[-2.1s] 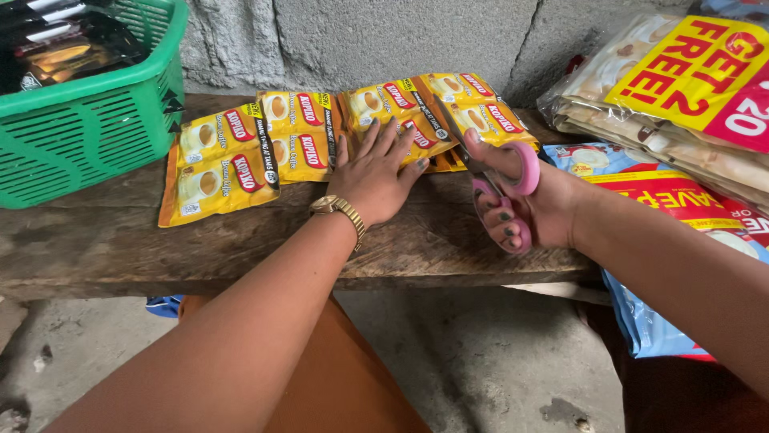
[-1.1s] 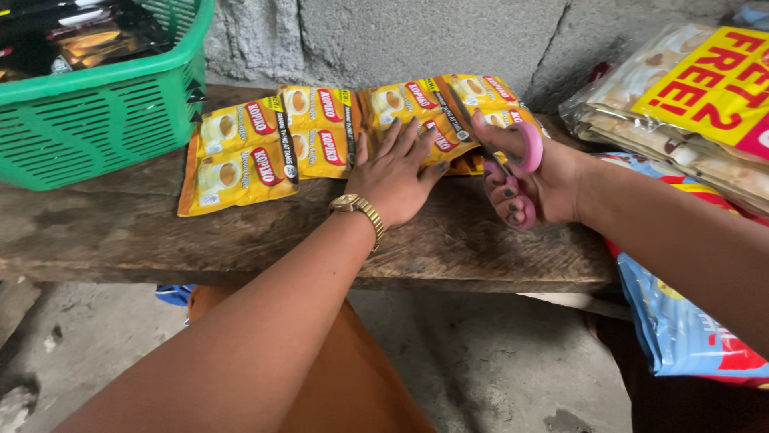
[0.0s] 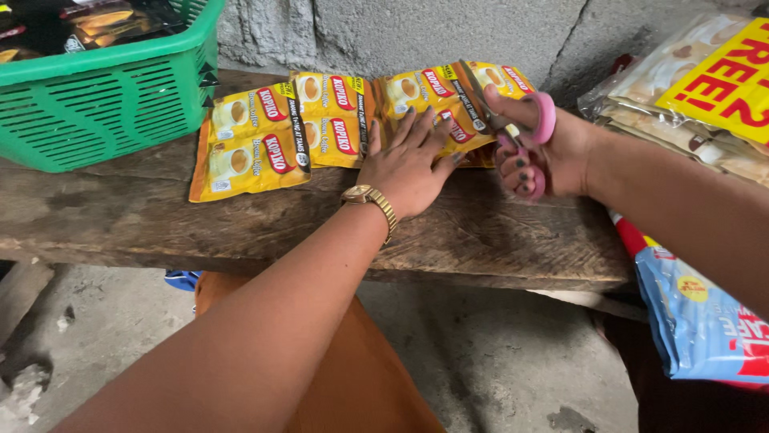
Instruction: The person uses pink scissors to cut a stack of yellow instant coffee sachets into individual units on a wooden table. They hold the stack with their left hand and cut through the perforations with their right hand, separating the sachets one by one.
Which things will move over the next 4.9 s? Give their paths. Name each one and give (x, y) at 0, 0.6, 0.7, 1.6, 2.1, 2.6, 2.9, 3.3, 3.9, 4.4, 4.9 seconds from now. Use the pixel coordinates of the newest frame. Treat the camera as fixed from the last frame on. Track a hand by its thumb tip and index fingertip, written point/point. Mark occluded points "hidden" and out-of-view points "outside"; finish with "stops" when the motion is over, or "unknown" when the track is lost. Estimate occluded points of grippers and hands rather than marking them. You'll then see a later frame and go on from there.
pink-handled scissors: (507, 129) (495, 113) (495, 114) (494, 114) (487, 111) (488, 109) (485, 108) (483, 65) (398, 122) (493, 121) (572, 105)
folded strip of yellow coffee sachets: (490, 99) (473, 95) (473, 93) (483, 87) (541, 86) (541, 86) (541, 86) (541, 86) (541, 86) (541, 86) (502, 110)
yellow Kopiko twin sachet: (433, 106) (424, 104) (425, 103) (421, 106) (427, 105) (432, 100) (431, 102) (449, 75) (309, 110) (268, 119) (294, 129)
left hand: (454, 158)/(444, 121) (453, 153)/(444, 120) (453, 153)/(444, 119) (450, 154)/(441, 122) (447, 154)/(439, 128) (445, 151)/(437, 128) (448, 154)/(436, 122) (428, 88)/(413, 69) (324, 164)/(293, 138) (371, 140)/(336, 110) (462, 153)/(421, 115)
right hand: (490, 89)/(516, 146) (480, 74)/(500, 126) (476, 78)/(495, 123) (468, 102)/(498, 127) (457, 123)/(469, 147) (453, 120)/(460, 137) (455, 129)/(460, 138) (440, 93)/(440, 94) (367, 133)/(369, 158) (472, 143)/(466, 158) (548, 133)/(576, 146)

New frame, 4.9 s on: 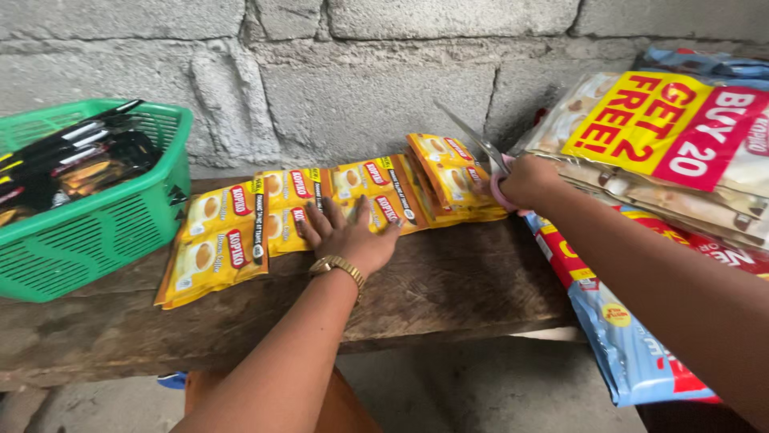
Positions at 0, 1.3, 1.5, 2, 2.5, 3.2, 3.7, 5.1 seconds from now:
pink-handled scissors: (495, 162) (493, 150) (475, 191) (463, 180) (468, 188) (463, 202) (459, 202) (499, 236)
folded strip of yellow coffee sachets: (408, 192) (460, 192) (436, 196) (413, 185) (426, 186) (414, 195) stops
yellow Kopiko twin sachet: hidden (419, 185) (397, 189) (382, 189) (389, 186) (377, 198) stops
left hand: (399, 225)/(363, 198) (364, 172)/(373, 189) (382, 185)/(359, 173) (404, 225)/(371, 194) (401, 224)/(370, 193) (396, 246)/(363, 211) (400, 254)/(363, 216) (399, 227)/(368, 197)
right hand: (481, 189)/(510, 195) (493, 186)/(509, 194) (492, 219)/(495, 197) (485, 207)/(489, 186) (484, 226)/(494, 215) (467, 237)/(489, 226) (461, 238)/(482, 224) (483, 230)/(488, 268)

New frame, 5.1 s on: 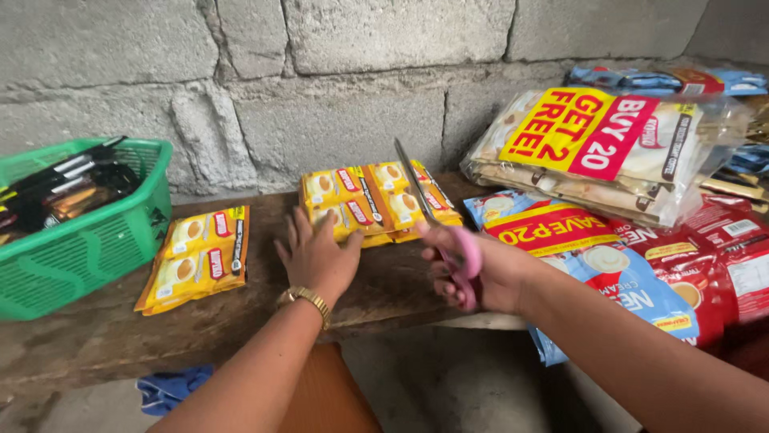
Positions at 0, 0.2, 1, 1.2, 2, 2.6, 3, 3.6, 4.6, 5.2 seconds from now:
pink-handled scissors: (435, 229) (439, 254) (411, 267) (404, 259) (394, 260) (393, 260) (393, 260) (393, 259) (395, 265) (419, 265)
left hand: (359, 231)/(332, 207) (373, 244)/(360, 214) (363, 227)/(351, 201) (359, 226)/(342, 203) (372, 233)/(336, 203) (372, 232)/(337, 204) (373, 233)/(337, 205) (371, 233)/(338, 205) (371, 237)/(338, 206) (367, 206)/(346, 195)
right hand: (420, 223)/(430, 257) (438, 231)/(433, 297) (404, 241)/(421, 305) (393, 236)/(417, 289) (380, 234)/(408, 285) (379, 234)/(404, 279) (380, 233)/(405, 279) (377, 234)/(405, 280) (375, 244)/(411, 283) (403, 250)/(439, 287)

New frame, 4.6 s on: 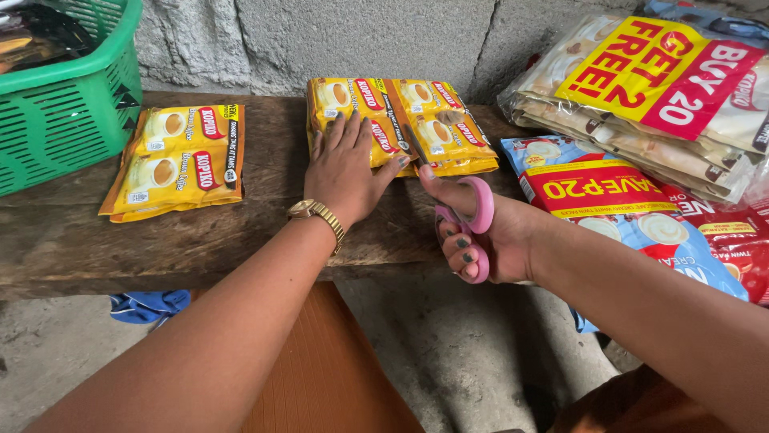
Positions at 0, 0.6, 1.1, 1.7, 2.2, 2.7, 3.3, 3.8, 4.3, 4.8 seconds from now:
pink-handled scissors: (443, 200) (475, 204) (446, 182) (450, 198) (452, 193) (453, 193) (448, 183) (433, 174) stops
folded strip of yellow coffee sachets: (400, 126) (404, 130) (397, 126) (412, 136) (416, 138) (404, 143) (403, 132) (398, 132) (400, 133) (402, 137)
yellow Kopiko twin sachet: (359, 124) (364, 129) (358, 126) (350, 130) (351, 132) (364, 150) (362, 136) (358, 131) (360, 132) (360, 138)
left hand: (400, 163)/(363, 119) (403, 123)/(374, 106) (379, 132)/(360, 102) (453, 114)/(444, 100) (447, 111)/(446, 113) (372, 78)/(361, 81) (372, 109)/(351, 92) (370, 131)/(350, 103) (372, 130)/(351, 103) unknown
right hand: (423, 171)/(458, 224) (458, 183)/(494, 233) (430, 153)/(464, 212) (428, 170)/(455, 217) (429, 173)/(457, 215) (430, 169)/(458, 211) (432, 154)/(452, 213) (420, 141)/(441, 201) (419, 146)/(452, 204) (416, 152)/(455, 204)

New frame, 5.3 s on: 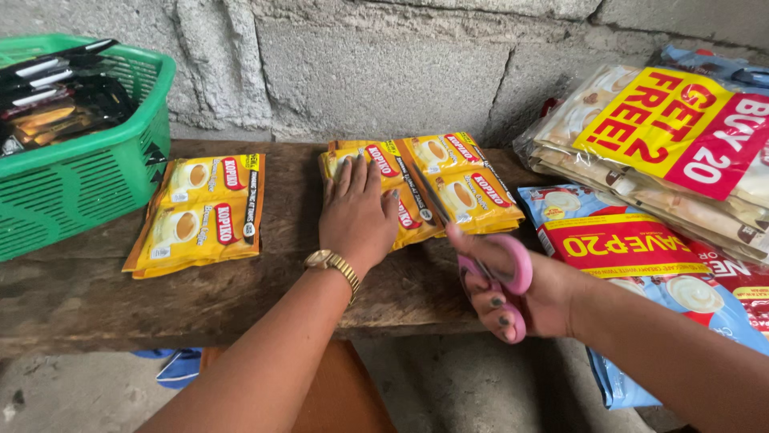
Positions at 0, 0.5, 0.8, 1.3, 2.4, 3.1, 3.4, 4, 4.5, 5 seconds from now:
pink-handled scissors: (466, 250) (453, 232) (451, 229) (451, 232) (445, 211) (434, 184) (433, 181) (434, 186) (441, 187) (458, 203)
folded strip of yellow coffee sachets: (425, 189) (425, 187) (424, 188) (423, 189) (421, 183) (411, 179) (410, 180) (413, 180) (435, 175) (436, 183)
yellow Kopiko twin sachet: (380, 192) (380, 193) (379, 194) (377, 193) (380, 192) (376, 192) (375, 192) (377, 193) (378, 194) (348, 190)
left hand: (392, 194)/(371, 163) (394, 194)/(373, 164) (394, 194)/(372, 163) (393, 193)/(372, 163) (396, 196)/(372, 161) (394, 193)/(371, 161) (393, 195)/(372, 162) (394, 194)/(371, 162) (414, 202)/(374, 159) (368, 195)/(356, 158)
right hand: (454, 229)/(490, 284) (437, 198)/(472, 258) (436, 200)/(472, 256) (430, 210)/(471, 254) (426, 181)/(461, 230) (420, 150)/(446, 204) (418, 148)/(444, 200) (415, 159)/(444, 196) (426, 172)/(451, 203) (434, 192)/(461, 222)

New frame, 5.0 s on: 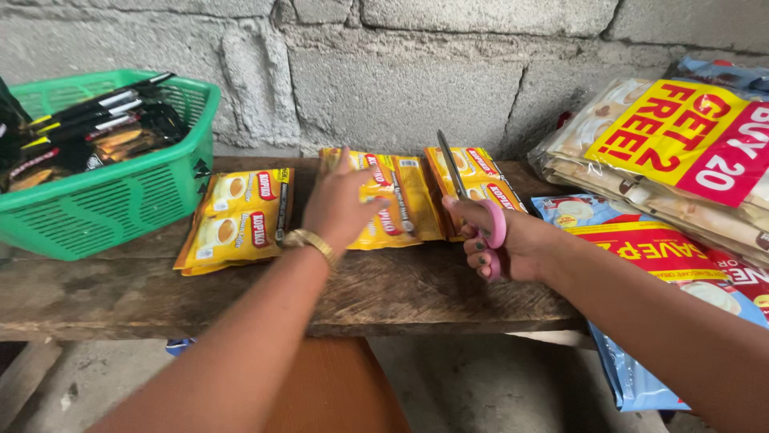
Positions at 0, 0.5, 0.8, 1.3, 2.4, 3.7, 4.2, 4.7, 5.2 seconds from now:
pink-handled scissors: (469, 212) (458, 217) (461, 220) (508, 208) (527, 106) (573, 132) (507, 78) (471, 89) (562, 130)
folded strip of yellow coffee sachets: (447, 192) (447, 192) (447, 192) (447, 192) (482, 172) (527, 186) (523, 176) (444, 177) (409, 192)
yellow Kopiko twin sachet: (367, 201) (241, 210) (242, 207) (247, 213) stops
left hand: (386, 206)/(375, 173) (248, 214)/(256, 191) (287, 231)/(244, 192) (414, 191)/(361, 151) (436, 173)/(389, 167) (478, 181)/(451, 174) (472, 138)/(505, 147) (365, 138)/(372, 152) (330, 188)/(302, 191)
right hand: (446, 202)/(473, 229) (432, 212)/(458, 240) (437, 216)/(461, 243) (482, 208)/(502, 236) (515, 142)/(532, 148) (571, 173)/(595, 175) (522, 119)/(539, 98) (472, 145)/(490, 138) (535, 159)/(543, 174)

